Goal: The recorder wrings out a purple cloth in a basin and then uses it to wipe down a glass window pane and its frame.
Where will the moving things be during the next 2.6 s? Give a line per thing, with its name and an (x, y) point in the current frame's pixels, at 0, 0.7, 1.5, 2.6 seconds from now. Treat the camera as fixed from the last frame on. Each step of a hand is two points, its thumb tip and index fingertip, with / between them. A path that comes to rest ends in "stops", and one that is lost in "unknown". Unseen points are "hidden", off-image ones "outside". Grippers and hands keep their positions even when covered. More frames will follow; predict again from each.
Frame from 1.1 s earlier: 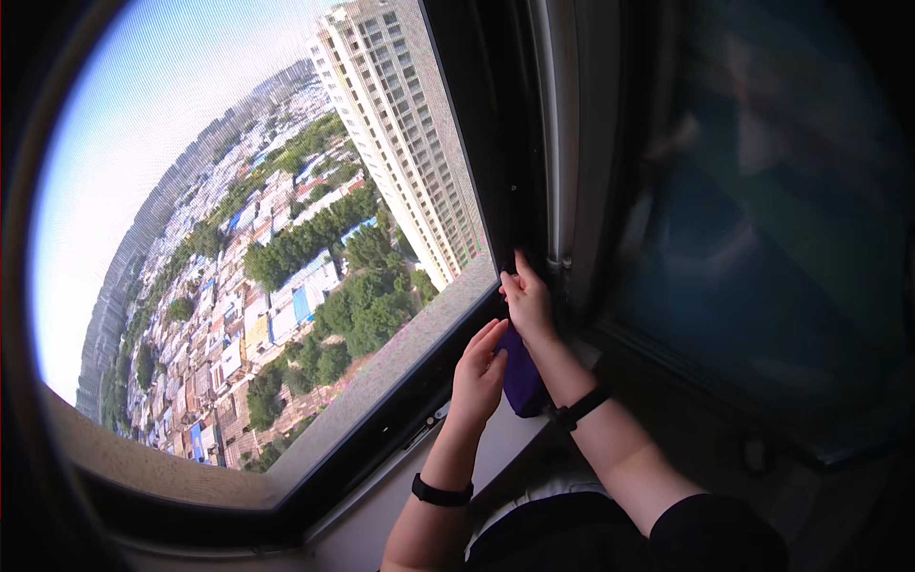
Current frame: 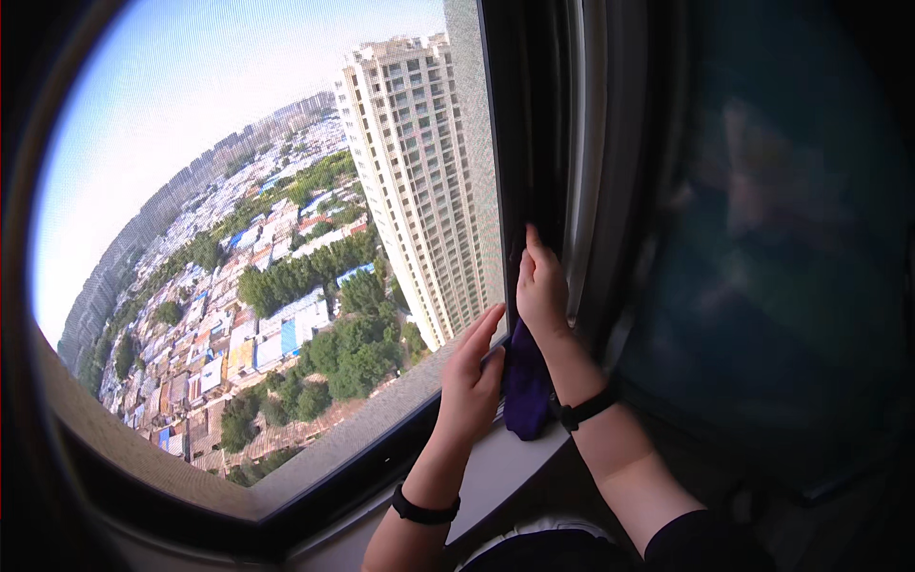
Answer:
purple cloth: (526, 378) (542, 328) (559, 323) (534, 376)
left hand: (498, 347)/(498, 303) (511, 357)/(510, 315) (528, 365)/(522, 324) (529, 413)/(530, 395)
right hand: (523, 251)/(529, 217) (507, 133)/(531, 84) (536, 205)/(569, 189) (511, 453)/(522, 385)

